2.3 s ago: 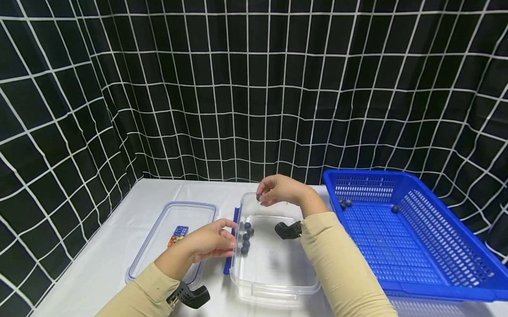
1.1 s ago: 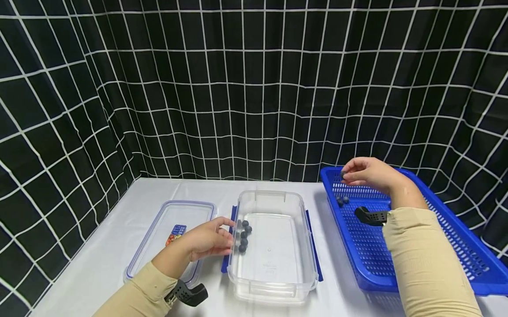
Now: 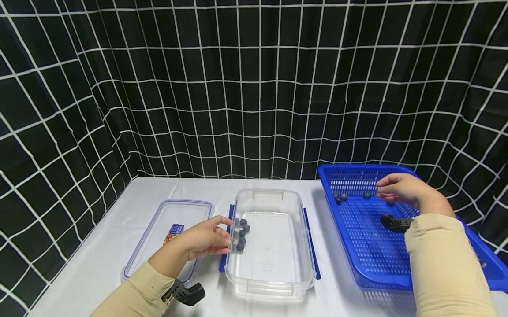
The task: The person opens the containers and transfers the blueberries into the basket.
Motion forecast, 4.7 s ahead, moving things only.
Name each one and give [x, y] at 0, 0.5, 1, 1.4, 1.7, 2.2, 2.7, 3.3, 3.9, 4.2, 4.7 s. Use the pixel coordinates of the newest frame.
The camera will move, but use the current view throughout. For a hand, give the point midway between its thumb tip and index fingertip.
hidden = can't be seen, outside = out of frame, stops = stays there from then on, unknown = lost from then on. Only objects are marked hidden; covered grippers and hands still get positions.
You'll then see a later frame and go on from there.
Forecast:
right hand: [377, 185] [378, 184] [368, 168] [337, 162] [309, 165] [274, 176] [258, 188] [257, 208] [259, 215] stops

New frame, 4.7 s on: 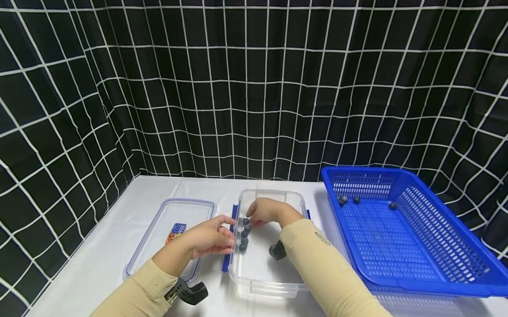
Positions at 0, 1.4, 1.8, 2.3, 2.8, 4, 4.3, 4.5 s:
dark blueberry: [246, 221] [247, 207] [250, 196] [278, 173] [326, 165] [383, 192] stops
right hand: [262, 214] [259, 202] [262, 192] [287, 173] [330, 165] [382, 189] stops

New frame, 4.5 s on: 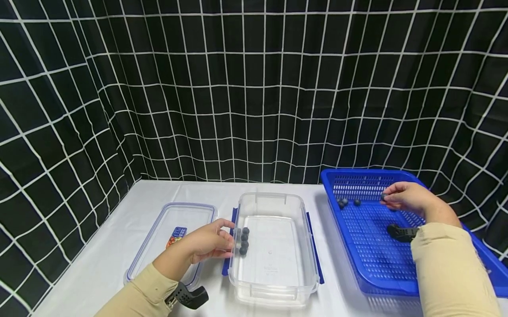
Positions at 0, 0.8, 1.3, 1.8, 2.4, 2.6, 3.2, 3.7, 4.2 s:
dark blueberry: [383, 196] [370, 202] stops
right hand: [382, 194] [382, 185] [356, 164] [309, 167] [265, 186] [260, 190] [259, 209] [262, 215] [259, 221]

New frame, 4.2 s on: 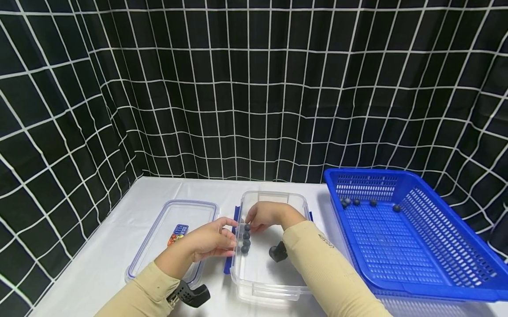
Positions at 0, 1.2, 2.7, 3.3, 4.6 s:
dark blueberry: [248, 228] [247, 214] [344, 169] [382, 186] [384, 226]
right hand: [261, 220] [260, 209] [345, 169] [382, 183] [399, 196]

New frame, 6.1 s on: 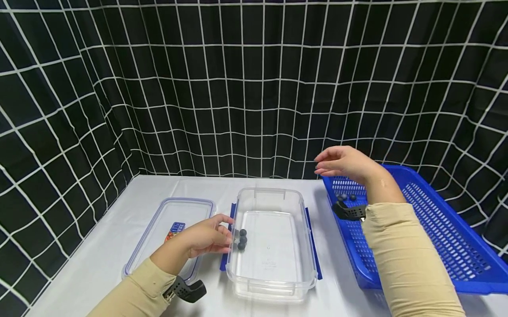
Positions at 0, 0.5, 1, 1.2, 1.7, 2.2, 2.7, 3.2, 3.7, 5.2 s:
dark blueberry: [243, 232] [243, 232] [243, 232] [243, 232] [243, 232] [243, 230] [244, 220] [242, 214] [242, 203] [324, 163]
right hand: [322, 164] [279, 177] [257, 194] [257, 200] [260, 215] [259, 222] [258, 212] [255, 209] [256, 199] [329, 163]

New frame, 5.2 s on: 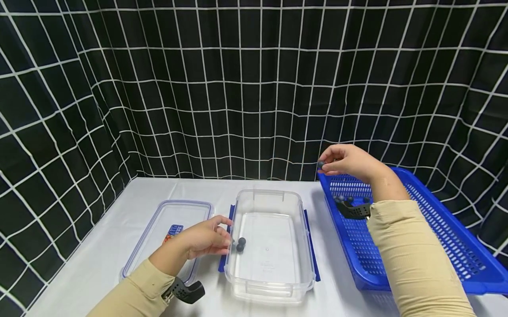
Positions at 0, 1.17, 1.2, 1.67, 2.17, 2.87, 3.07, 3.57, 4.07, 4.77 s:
dark blueberry: [321, 165] [378, 187] [378, 188] [384, 191] [372, 203] stops
right hand: [326, 165] [379, 184] [379, 185] [384, 187] [385, 186] [368, 162] [352, 161] [307, 165] [273, 180] [254, 202]

